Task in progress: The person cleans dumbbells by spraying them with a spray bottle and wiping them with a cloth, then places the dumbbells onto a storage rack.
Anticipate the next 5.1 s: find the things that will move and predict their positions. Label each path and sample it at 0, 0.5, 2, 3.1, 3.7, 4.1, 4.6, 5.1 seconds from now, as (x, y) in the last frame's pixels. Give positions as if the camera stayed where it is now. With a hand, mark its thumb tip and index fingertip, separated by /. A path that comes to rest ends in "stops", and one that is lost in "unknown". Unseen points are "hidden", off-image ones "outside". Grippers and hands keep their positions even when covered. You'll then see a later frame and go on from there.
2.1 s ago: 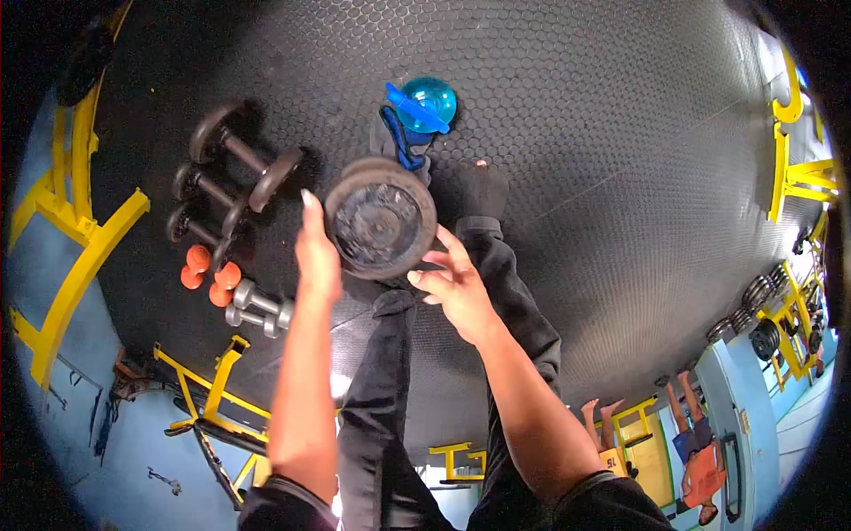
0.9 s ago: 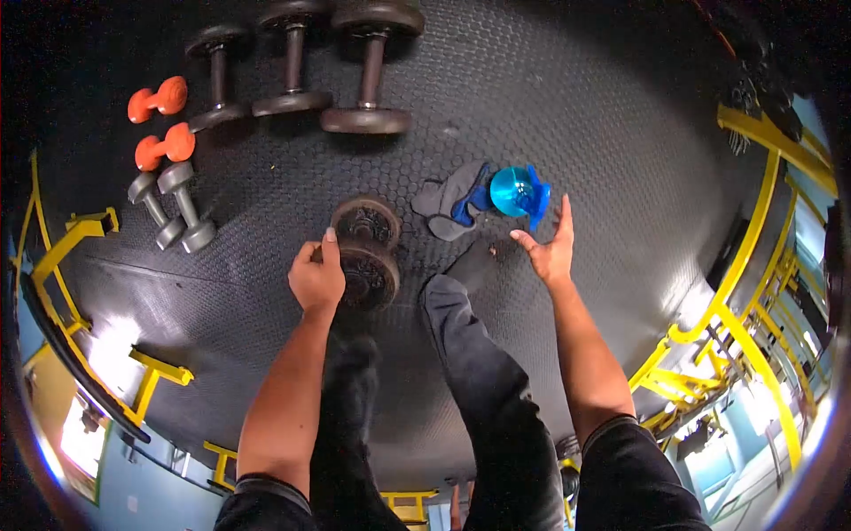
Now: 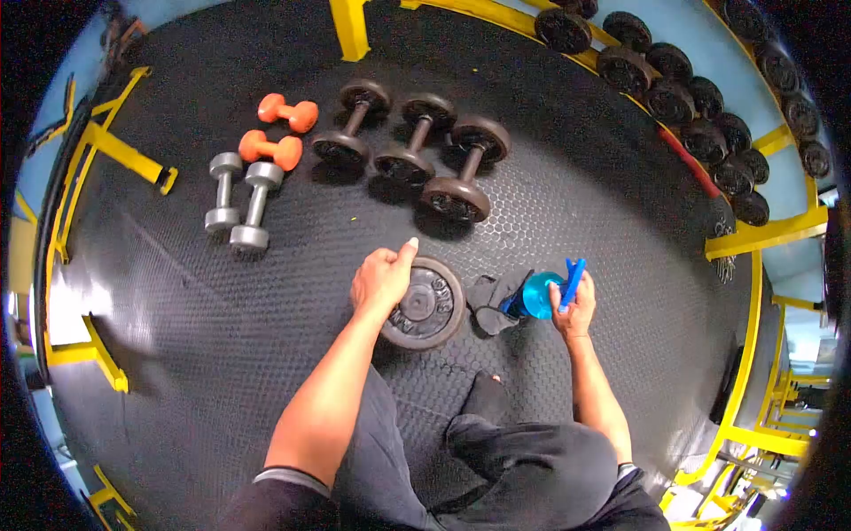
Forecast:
black plate dumbbell: (420, 303) (407, 315) (427, 304) hidden (411, 307) stops
blue spray bottle: (549, 293) (499, 388) (503, 255) stops
gray and blue cloth: (496, 304) (496, 304) (496, 304) (406, 307) (421, 338) (454, 340) (361, 287) (422, 338)
left hand: (411, 247)/(393, 267) (399, 286)/(400, 268) (445, 310)/(432, 269) (339, 284)/(346, 244) (361, 286)/(363, 248) (390, 274)/(381, 254) (284, 278)/(284, 255) (325, 270)/(320, 251)
right hand: (552, 287)/(569, 275) (474, 375)/(461, 353) (499, 251)/(531, 226) (437, 354)/(434, 326) (445, 371)/(441, 354) (471, 317)/(459, 313) (363, 291)/(379, 273) (439, 369)/(423, 359)

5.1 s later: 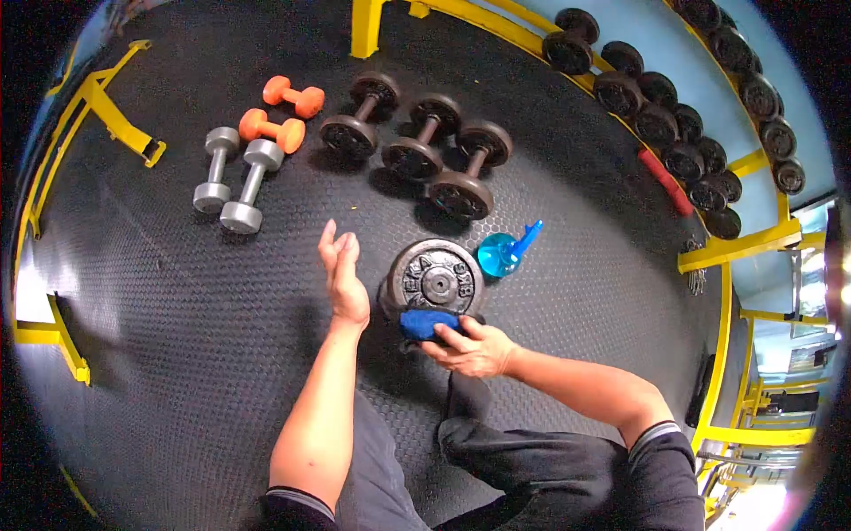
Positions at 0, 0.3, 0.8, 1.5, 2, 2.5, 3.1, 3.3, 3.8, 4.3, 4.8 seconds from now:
black plate dumbbell: (433, 283) (433, 283) (442, 318) (435, 334) (433, 331) (437, 333) (426, 329) (431, 324) (445, 315) (411, 342) (418, 333)
gray and blue cloth: (432, 325) (526, 279) (435, 365) (394, 360) (397, 389) (428, 321) (469, 323) (460, 327) (458, 328) (439, 297) (432, 316)
left hand: (346, 242)/(334, 225) (415, 243)/(388, 212) (420, 277)/(401, 288) (411, 356)/(394, 313) (406, 335)/(390, 304) (413, 341)/(396, 303) (411, 339)/(397, 307) (416, 331)/(406, 304) (434, 318)/(424, 305) (414, 368)/(397, 356) (423, 354)/(406, 337)
right hand: (449, 358)/(434, 347) (525, 314)/(524, 304) (443, 363)/(426, 338) (404, 373)/(375, 357) (398, 404)/(374, 383) (424, 360)/(402, 337) (429, 355)/(428, 324) (421, 356)/(419, 334) (433, 365)/(423, 353) (401, 331)/(399, 324) (429, 316)/(437, 283)

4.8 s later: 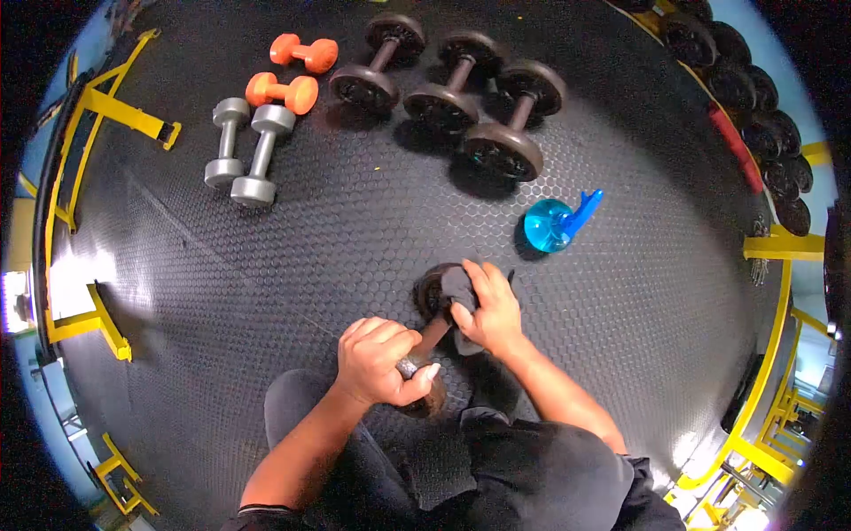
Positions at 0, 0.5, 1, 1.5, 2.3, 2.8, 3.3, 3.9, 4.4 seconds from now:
black plate dumbbell: (431, 339) (438, 337) (435, 354) (456, 340) (493, 337) (486, 338) (486, 338) (486, 338) (484, 352)
blue spray bottle: (553, 223) (553, 223) (553, 223) (553, 223) (553, 223) (549, 240) (580, 396) (580, 361) (569, 334)
gray and blue cloth: (461, 303) (445, 381) (423, 353) (509, 314) (508, 366) (504, 377) (365, 334) (438, 355) (498, 363)
left hand: (434, 367)/(415, 343) (415, 366)/(400, 346) (409, 406)/(391, 395) (438, 354)/(435, 317) (508, 382)/(501, 322) (470, 373)/(460, 364) (313, 274)/(381, 272) (439, 317)/(418, 292) (496, 343)/(472, 320)
right hand: (456, 304)/(468, 264) (463, 339)/(442, 346) (426, 344)/(423, 341) (461, 340)/(466, 303) (518, 385)/(528, 333) (553, 238)/(567, 229) (561, 407)/(555, 367) (577, 354)/(592, 306) (555, 382)/(603, 304)

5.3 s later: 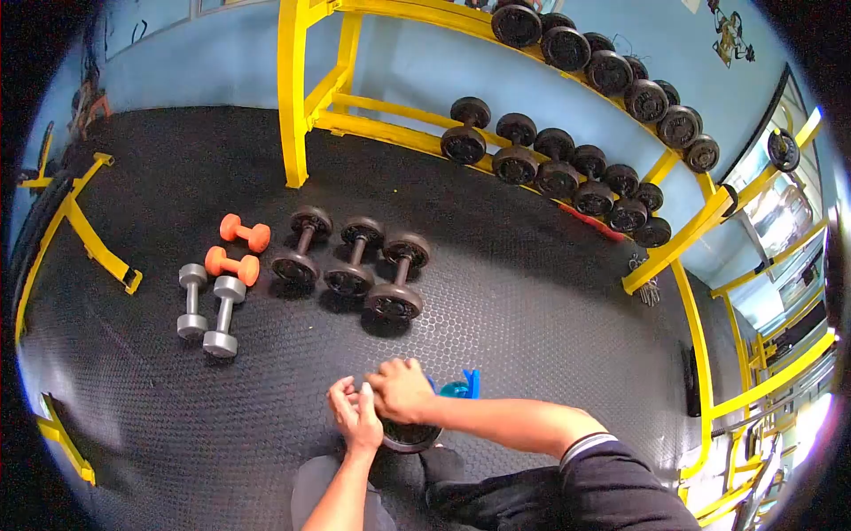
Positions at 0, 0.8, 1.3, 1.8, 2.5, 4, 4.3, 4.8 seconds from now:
black plate dumbbell: (410, 427) (399, 418) (399, 418) (399, 418) (415, 418) (439, 434) (525, 428) hidden
gray and blue cloth: (423, 385) (430, 387) (392, 381) (447, 421) (496, 374) stops
left hand: (365, 389)/(353, 381) (338, 384)/(335, 383) (295, 386)/(295, 384) (344, 382)/(338, 382) (430, 386)/(401, 379) (452, 456)/(426, 438) (572, 467)/(485, 447) unknown
right hand: (376, 401)/(374, 385) (407, 378)/(409, 372) (364, 438)/(370, 425) (469, 461)/(463, 455) (519, 378)/(512, 360) (572, 504)/(569, 505) (617, 505)/(612, 505) unknown

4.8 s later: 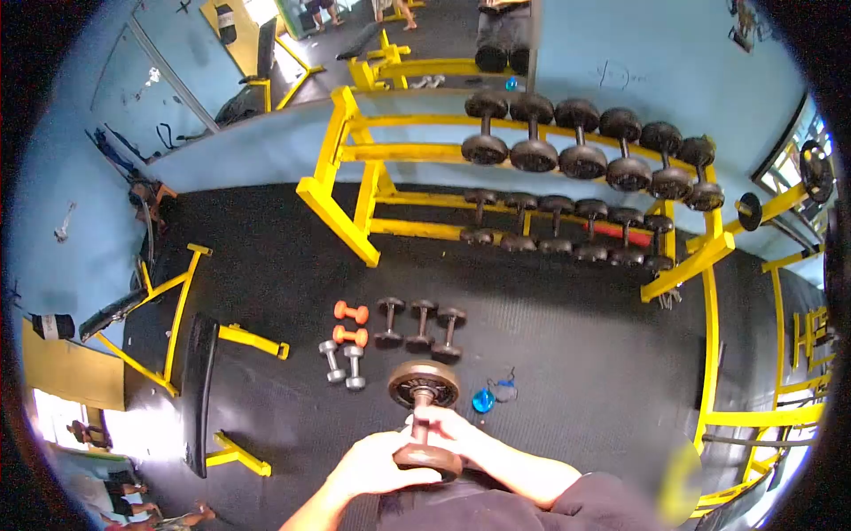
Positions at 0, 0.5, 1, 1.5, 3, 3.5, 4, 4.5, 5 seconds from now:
black plate dumbbell: (423, 418) (442, 330) (430, 201) (443, 124) (440, 126) (440, 126) (440, 126) (440, 126) hidden
left hand: (431, 475)/(415, 445) (312, 348)/(310, 345) (370, 250)/(373, 251) (392, 194)/(390, 200) (369, 209)/(365, 202) (359, 235)/(358, 227) (393, 313)/(392, 304) (421, 403)/(419, 394) (423, 411)/(419, 405)
right hand: (419, 412)/(409, 422) (432, 331)/(437, 333) (423, 208)/(426, 209) (436, 127)/(439, 127) (429, 198)/(438, 197) (443, 238)/(453, 239) (426, 325)/(439, 322) (441, 427)/(451, 427) (452, 420)/(468, 416)

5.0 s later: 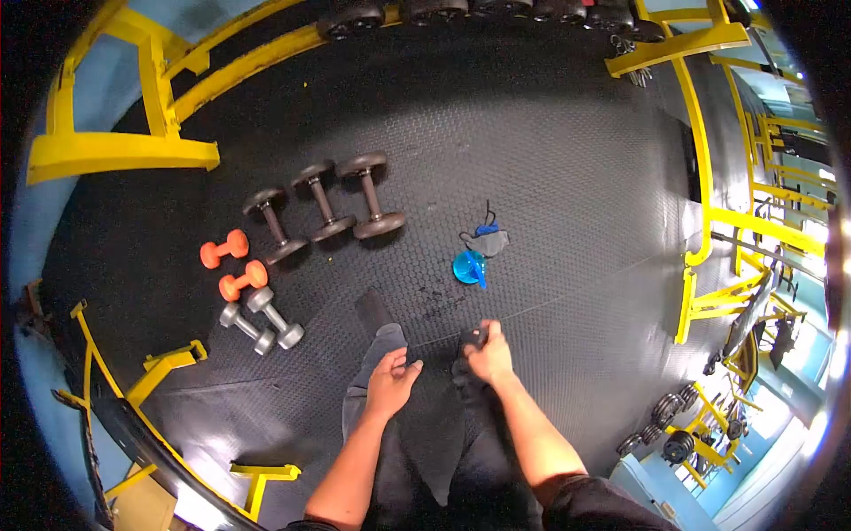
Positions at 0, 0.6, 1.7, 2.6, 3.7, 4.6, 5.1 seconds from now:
blue spray bottle: (469, 268) (440, 245) (444, 203) (444, 203) (472, 286) (454, 284) (453, 205)
black plate dumbbell: (371, 196) (371, 196) (366, 194) (408, 280) stops
left hand: (420, 368)/(404, 354) (447, 302)/(429, 276) (385, 266)/(359, 247) (409, 298)/(374, 257) (423, 316)/(376, 269) (435, 315)/(389, 275) (440, 303)/(411, 263)
right hand: (467, 347)/(485, 325) (448, 247)/(452, 235) (381, 234)/(369, 217) (424, 283)/(419, 271) (463, 297)/(433, 287) (446, 290)/(425, 279) (444, 205)/(458, 193)

